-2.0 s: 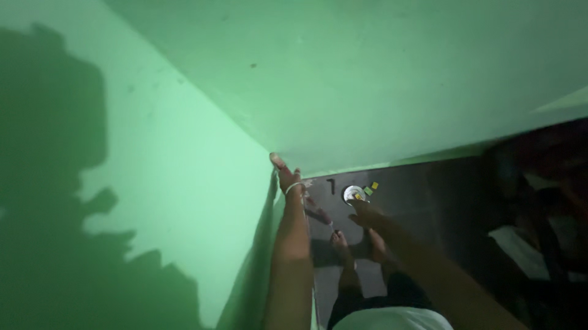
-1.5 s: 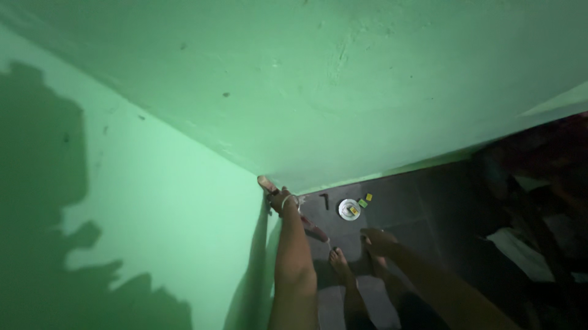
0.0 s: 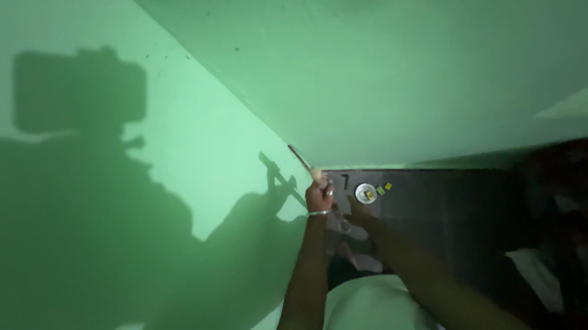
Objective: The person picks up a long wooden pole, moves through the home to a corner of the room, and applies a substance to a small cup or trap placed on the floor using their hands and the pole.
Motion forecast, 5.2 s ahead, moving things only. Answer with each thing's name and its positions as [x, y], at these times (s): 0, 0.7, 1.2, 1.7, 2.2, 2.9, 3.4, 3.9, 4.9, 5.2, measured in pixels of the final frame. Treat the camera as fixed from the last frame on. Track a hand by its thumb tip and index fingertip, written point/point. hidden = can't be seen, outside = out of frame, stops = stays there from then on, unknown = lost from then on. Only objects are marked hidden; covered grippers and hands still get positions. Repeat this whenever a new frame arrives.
long reddish wooden pole with pale ends: [331, 204] [412, 198] [460, 215] [555, 317] outside outside outside outside hidden hidden
left hand: [329, 185]/[327, 186] [431, 192]/[422, 166] [461, 223]/[462, 207] [577, 321]/[573, 301] outside outside outside outside unknown
right hand: [340, 215]/[344, 192] [403, 210]/[403, 214] [436, 229]/[440, 223] outside outside outside outside unknown

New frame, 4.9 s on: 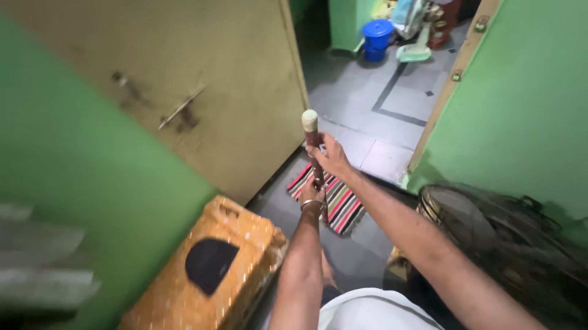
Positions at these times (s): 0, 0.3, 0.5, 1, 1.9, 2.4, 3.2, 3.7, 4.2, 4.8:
long reddish wooden pole with pale ends: [317, 170] [326, 137] [335, 101] [373, 34] outside outside outside outside outside outside
left hand: [326, 187]/[319, 179] [336, 146]/[331, 141] [341, 121]/[336, 117] [373, 60]/[369, 59] outside outside outside outside outside outside
right hand: [308, 151]/[312, 139] [320, 117]/[326, 107] [331, 80]/[337, 74] [374, 14]/[379, 10] outside outside outside outside outside outside

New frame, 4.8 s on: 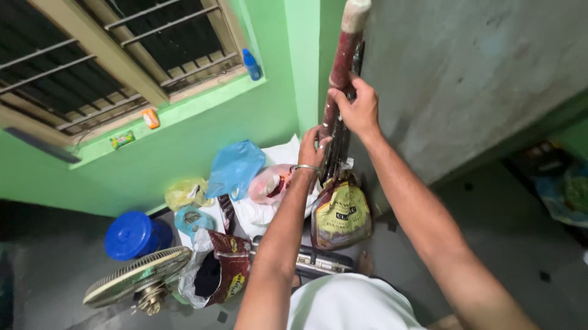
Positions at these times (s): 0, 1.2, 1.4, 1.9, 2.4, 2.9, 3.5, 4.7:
long reddish wooden pole with pale ends: [331, 115] [327, 120] [326, 126] [329, 124] [327, 141] hidden hidden hidden
left hand: [328, 136]/[320, 125] [327, 132]/[321, 116] [320, 132]/[313, 116] [332, 127]/[317, 111] [252, 147]/[232, 138] [123, 294]/[96, 296] outside outside
right hand: [332, 87]/[337, 72] [329, 106]/[334, 103] [327, 107]/[332, 105] [330, 116]/[332, 109] [255, 142]/[252, 126] [126, 286]/[111, 269] outside outside

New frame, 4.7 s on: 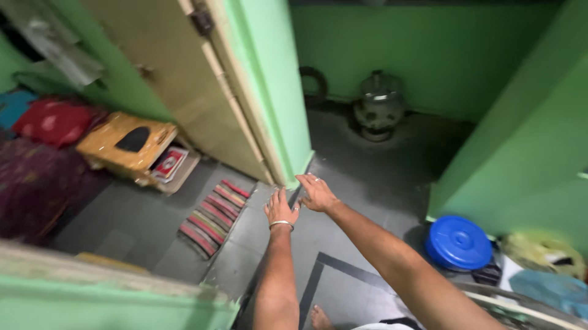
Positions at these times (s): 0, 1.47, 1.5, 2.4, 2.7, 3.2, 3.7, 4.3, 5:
left hand: [298, 205]/[283, 188] outside/[513, 324] outside/[519, 325] [546, 327]/[524, 284] [503, 323]/[483, 282] [390, 315]/[363, 285] [281, 288]/[250, 279] [206, 272]/[174, 275] outside
right hand: [302, 201]/[299, 175] outside outside outside outside/[579, 296] [421, 305]/[418, 269] [297, 268]/[281, 244] [216, 251]/[197, 237] outside

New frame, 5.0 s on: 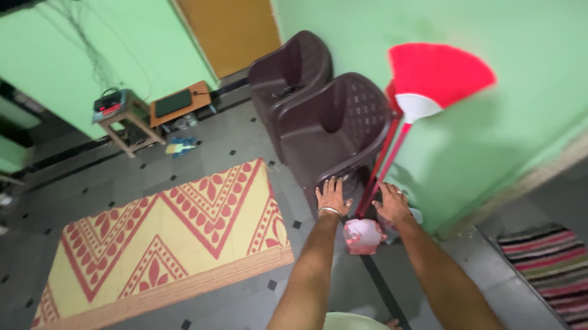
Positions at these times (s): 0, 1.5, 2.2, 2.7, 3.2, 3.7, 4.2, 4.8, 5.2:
left hand: [350, 202]/[339, 177] [543, 286]/[563, 256] outside outside outside outside outside outside outside
right hand: [375, 202]/[381, 180] outside outside outside outside outside outside outside outside

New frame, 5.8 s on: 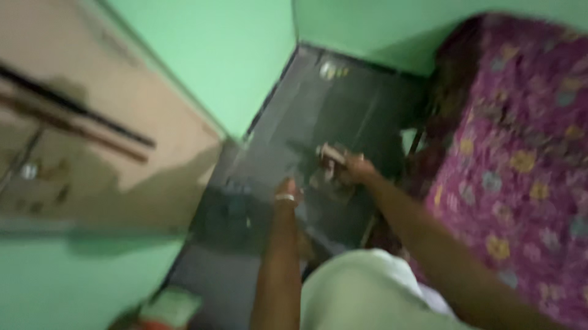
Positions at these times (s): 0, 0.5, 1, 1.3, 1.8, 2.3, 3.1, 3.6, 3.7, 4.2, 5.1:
small yellow packet: [345, 72] [345, 72] [345, 72] [345, 72] [345, 72] [345, 72] [318, 121] hidden hidden hidden hidden
left hand: [303, 192]/[294, 180] [316, 149]/[316, 135] [321, 138]/[324, 126] [319, 134]/[324, 121] [301, 120]/[305, 107] [288, 107]/[289, 95] [289, 103]/[289, 95] [287, 114]/[289, 106] [289, 110]/[291, 101] [291, 103]/[295, 92] [289, 107]/[290, 105]
right hand: [341, 172]/[340, 150] [338, 143]/[345, 127] [333, 144]/[346, 131] [327, 131]/[342, 119] [314, 124]/[328, 115] [303, 111]/[311, 104] [316, 106]/[319, 101] [304, 114]/[307, 112] [306, 114]/[307, 112] [301, 98]/[307, 95] [300, 104]/[306, 97]

